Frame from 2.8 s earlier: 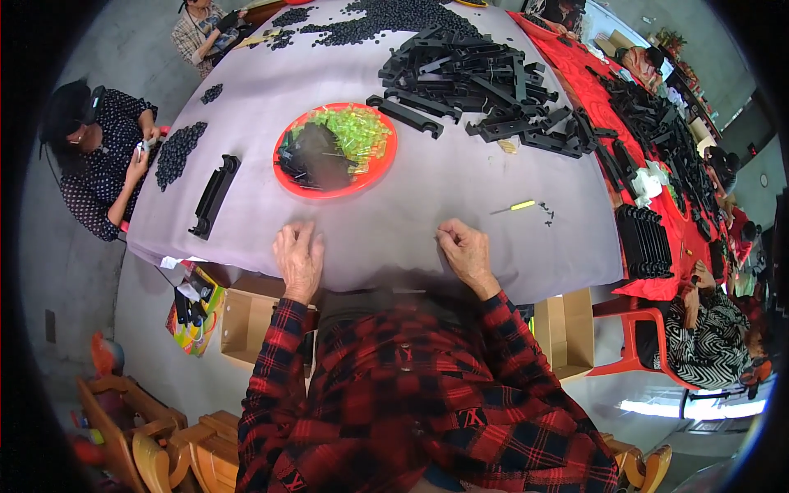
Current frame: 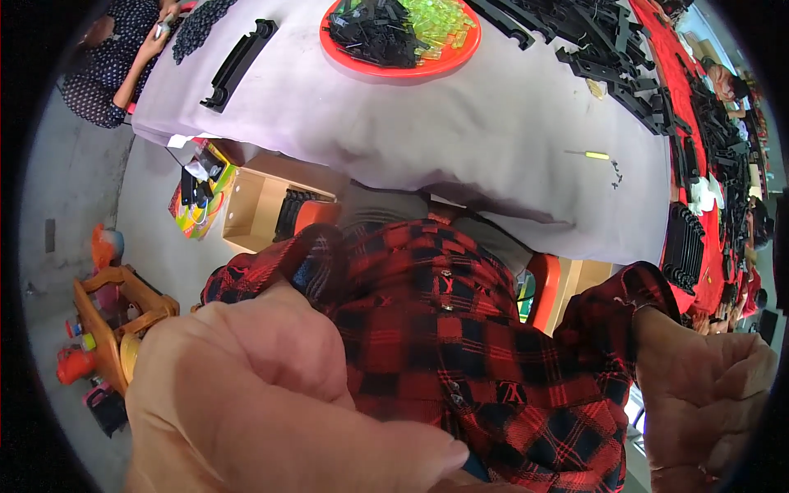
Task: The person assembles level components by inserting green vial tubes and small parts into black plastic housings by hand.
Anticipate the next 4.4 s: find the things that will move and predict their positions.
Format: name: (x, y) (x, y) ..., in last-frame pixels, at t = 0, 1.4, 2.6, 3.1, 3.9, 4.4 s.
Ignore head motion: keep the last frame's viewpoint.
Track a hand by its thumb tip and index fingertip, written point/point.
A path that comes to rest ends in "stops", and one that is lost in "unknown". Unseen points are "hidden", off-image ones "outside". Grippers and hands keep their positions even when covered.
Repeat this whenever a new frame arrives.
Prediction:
black plastic level housing: (499, 18) (499, 18) (479, 111) (470, 133) stops
left hand: (277, 410)/(248, 335) (351, 208)/(353, 183) (448, 110)/(431, 77) (470, 160)/(459, 109) (449, 149)/(456, 118) (443, 153)/(447, 126)

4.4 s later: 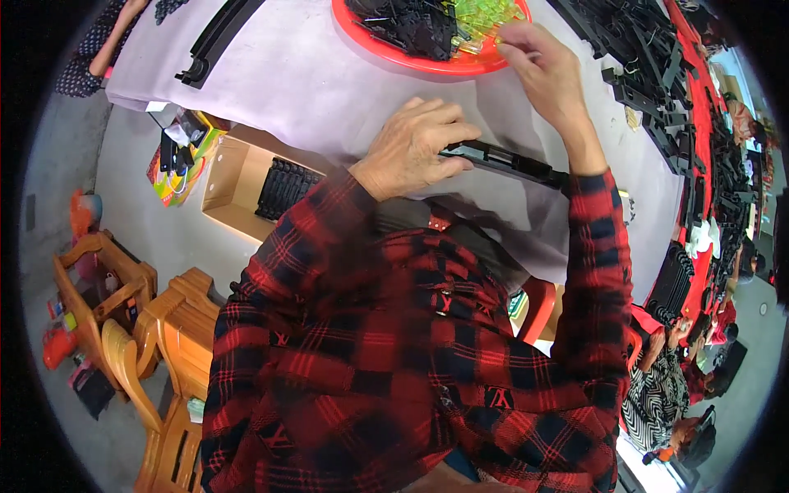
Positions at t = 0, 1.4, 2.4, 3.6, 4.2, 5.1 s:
green vial tube: (503, 39) (516, 172) (513, 164) (498, 158) (496, 160) (493, 163)
right hand: (503, 46)/(500, 33) (522, 167)/(518, 148) (527, 165)/(520, 155) (524, 176)/(492, 161) (516, 194)/(491, 163) (493, 190)/(493, 165)

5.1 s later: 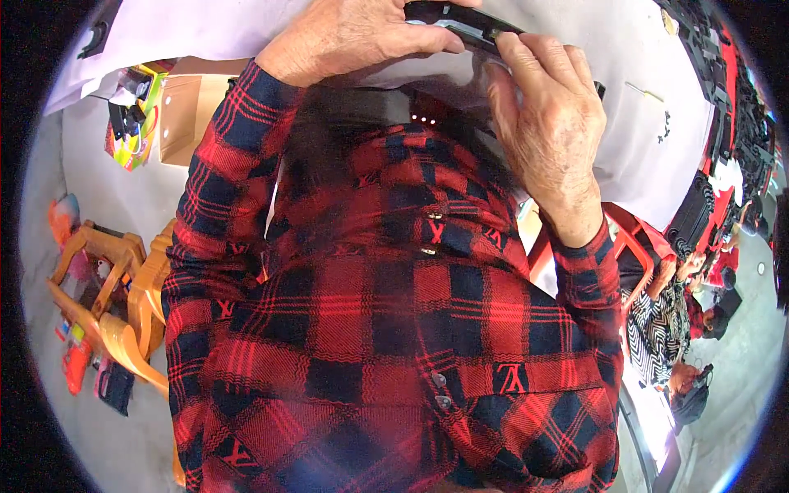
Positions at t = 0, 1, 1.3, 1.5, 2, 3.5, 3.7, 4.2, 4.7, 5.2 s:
right hand: (501, 70)/(500, 35) (603, 95)/(605, 93) (600, 95)/(606, 90) (562, 93)/(574, 78) (515, 75)/(534, 40) (529, 62)/(511, 40) (521, 56)/(516, 36) (514, 34)/(521, 28) (519, 37)/(527, 36) (515, 31)/(520, 33)

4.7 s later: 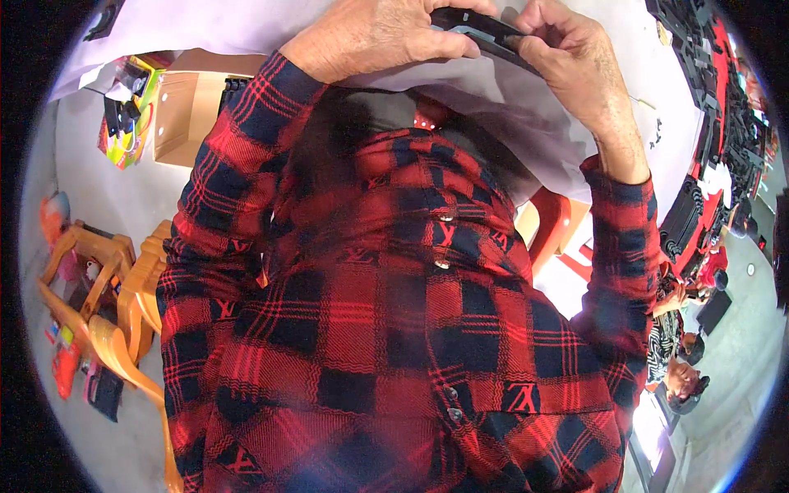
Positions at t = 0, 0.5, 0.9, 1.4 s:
right hand: (524, 47)/(532, 47) (520, 41)/(525, 44) (583, 47)/(578, 36) (646, 103)/(643, 78)

